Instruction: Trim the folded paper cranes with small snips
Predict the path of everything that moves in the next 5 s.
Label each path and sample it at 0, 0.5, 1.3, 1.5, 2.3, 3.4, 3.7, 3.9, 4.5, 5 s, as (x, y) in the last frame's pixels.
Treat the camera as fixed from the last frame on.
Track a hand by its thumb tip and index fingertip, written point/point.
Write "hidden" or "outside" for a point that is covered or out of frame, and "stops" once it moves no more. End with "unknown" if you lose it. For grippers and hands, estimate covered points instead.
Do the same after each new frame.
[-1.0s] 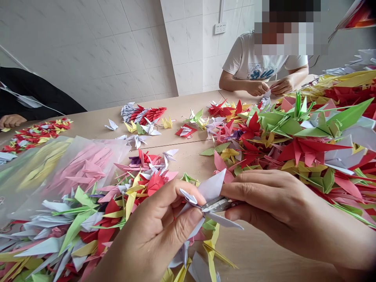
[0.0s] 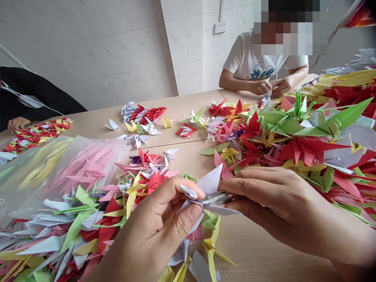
small metal snips: (222, 198) (222, 195) (253, 156) (252, 141) (242, 162) (225, 195) (228, 196) (237, 190) (240, 185) (245, 189)
white paper crane: (203, 198) (203, 196) (220, 163) (232, 144) hidden hidden hidden hidden hidden hidden
green paper crane: (190, 177) (190, 177) (190, 177) (190, 177) (195, 187) (211, 188) (223, 209) hidden hidden hidden
yellow paper crane: hidden hidden (203, 199) (203, 199) (203, 199) (212, 215) (237, 225) (240, 225) (255, 233) (257, 238)
left hand: (203, 202)/(203, 203) (202, 200)/(204, 204) (190, 182)/(190, 172) (194, 185)/(199, 178) (193, 191)/(196, 193) (193, 192)/(200, 193) (194, 203)/(203, 208) (190, 198)/(201, 197) (200, 206)/(192, 206) (209, 218)/(197, 197)
right hand: (228, 199)/(219, 197) (228, 196)/(220, 193) (242, 161)/(254, 168) (254, 147)/(254, 149) (250, 164)/(227, 150) (218, 199)/(207, 185) (224, 199)/(214, 199) (222, 198)/(224, 205) (220, 213)/(232, 213) (227, 222)/(233, 215)

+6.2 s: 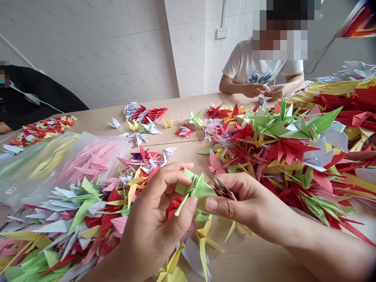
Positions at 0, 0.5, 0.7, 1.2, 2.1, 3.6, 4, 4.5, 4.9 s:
small metal snips: (224, 190) (236, 217) (239, 218) (237, 207) (217, 202) stops
green paper crane: (197, 190) (196, 196) (196, 199) (193, 204) (191, 211) stops
left hand: (194, 195)/(194, 185) (196, 206)/(200, 195) (195, 206)/(201, 201) (186, 195)/(196, 204) (194, 212)/(199, 212) (196, 214)/(199, 215) (196, 213)/(201, 213) (194, 215)/(199, 217) (195, 213)/(200, 214)
right hand: (200, 207)/(211, 214) (211, 215)/(208, 210) (214, 210)/(212, 213) (225, 236)/(210, 212) (221, 207)/(200, 190) (222, 203)/(201, 187) (220, 206)/(202, 192) (223, 207)/(207, 194) (224, 208)/(206, 193)

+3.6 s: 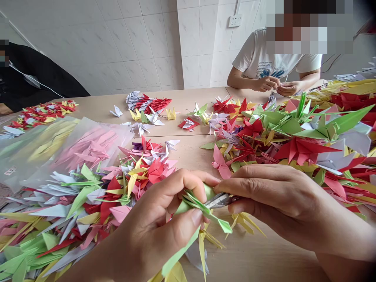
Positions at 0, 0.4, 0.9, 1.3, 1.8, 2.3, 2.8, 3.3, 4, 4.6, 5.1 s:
small metal snips: (226, 200) (226, 200) (227, 202) (226, 202) (226, 203) (226, 204) (226, 205) (227, 200) (228, 199) (250, 177) (246, 176)
green paper crane: (199, 206) (198, 206) (199, 207) (198, 207) (199, 208) (199, 211) (199, 209) (198, 205) (200, 205) (199, 198) (208, 202)
left hand: (202, 211)/(207, 212) (202, 209)/(209, 210) (200, 211)/(207, 215) (201, 209)/(207, 211) (202, 210)/(209, 211) (204, 212)/(206, 214) (204, 215)/(207, 216) (200, 208)/(207, 209) (201, 211)/(208, 211) (200, 205)/(206, 189) (211, 211)/(202, 150)
right hand: (232, 201)/(209, 182) (230, 204)/(209, 187) (233, 205)/(216, 190) (233, 206)/(214, 189) (234, 206)/(214, 189) (234, 209)/(213, 189) (235, 210)/(212, 190) (232, 207)/(217, 188) (235, 205)/(215, 185) (236, 194)/(231, 176) (212, 190)/(221, 190)

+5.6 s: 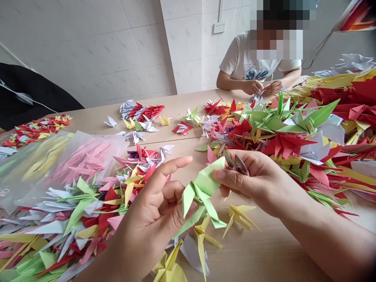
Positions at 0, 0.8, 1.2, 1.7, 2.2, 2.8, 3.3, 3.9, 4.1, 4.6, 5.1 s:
small metal snips: (237, 164) (235, 142) (232, 136) (219, 175) (221, 164) (224, 169) (222, 177) (225, 168) (223, 173) stops
green paper crane: (201, 193) (208, 162) (220, 154) stops
green paper crane: hidden (200, 210) (200, 210) (201, 211) (198, 188) (194, 185) (200, 187) (204, 191) (200, 193) (201, 194) (199, 190)
left hand: (196, 197)/(190, 161) (186, 173)/(175, 151) (195, 195)/(198, 190) (203, 224)/(209, 203) (200, 194)/(198, 178) (192, 186)/(192, 171) (195, 189)/(196, 179) (196, 190)/(199, 177) (194, 195)/(200, 184) (192, 192)/(185, 193) (196, 199)/(204, 195)
right hand: (206, 175)/(223, 190) (216, 145)/(222, 155) (228, 141)/(230, 136) (218, 176)/(218, 182) (210, 166)/(209, 171) (201, 188)/(201, 185) (199, 196)/(216, 196) (206, 203)/(225, 200) (202, 203)/(222, 200) (203, 208)/(224, 204) (201, 204)/(214, 200)

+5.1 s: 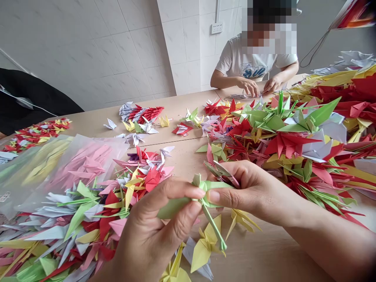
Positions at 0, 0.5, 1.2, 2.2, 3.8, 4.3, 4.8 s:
small metal snips: (223, 174) (239, 173) (225, 192) (224, 199) (216, 213) (251, 143) (248, 174)
green paper crane: (200, 194) (194, 190) (202, 184) (211, 183) (206, 194) (177, 169) (181, 172)
left hand: (197, 203)/(206, 199) (192, 197)/(191, 191) (198, 197)/(205, 190) (202, 201)/(214, 191) (207, 198)/(208, 192) (177, 178)/(171, 167) (177, 185)/(180, 168)
right hand: (202, 208)/(216, 203) (224, 190)/(219, 176) (211, 193)/(213, 204) (217, 193)/(220, 204) (216, 197)/(212, 203) (245, 159)/(232, 128) (239, 186)/(227, 154)

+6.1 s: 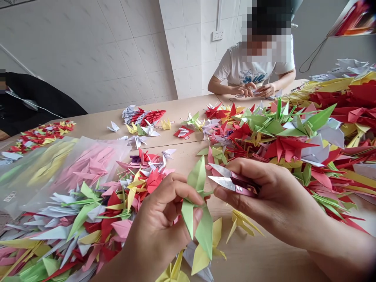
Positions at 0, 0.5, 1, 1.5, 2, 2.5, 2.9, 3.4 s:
small metal snips: (236, 183) (236, 183) (232, 184) (238, 218) (220, 214) (226, 202) (237, 185) (233, 175)
green paper crane: (198, 199) (198, 202) (199, 204) (184, 193) (187, 199) (186, 188) (188, 188) (200, 199)
left hand: (200, 206)/(202, 208) (197, 206)/(186, 215) (198, 206)/(218, 203) (186, 202)/(206, 186) (188, 212)/(212, 190) (188, 195)/(199, 178) (194, 196)/(204, 181) (207, 209)/(205, 203)
right hand: (217, 190)/(234, 199) (217, 190)/(229, 198) (220, 193)/(221, 200) (234, 232)/(219, 216) (224, 217)/(209, 216) (228, 202)/(203, 188) (230, 192)/(214, 165) (217, 181)/(232, 193)

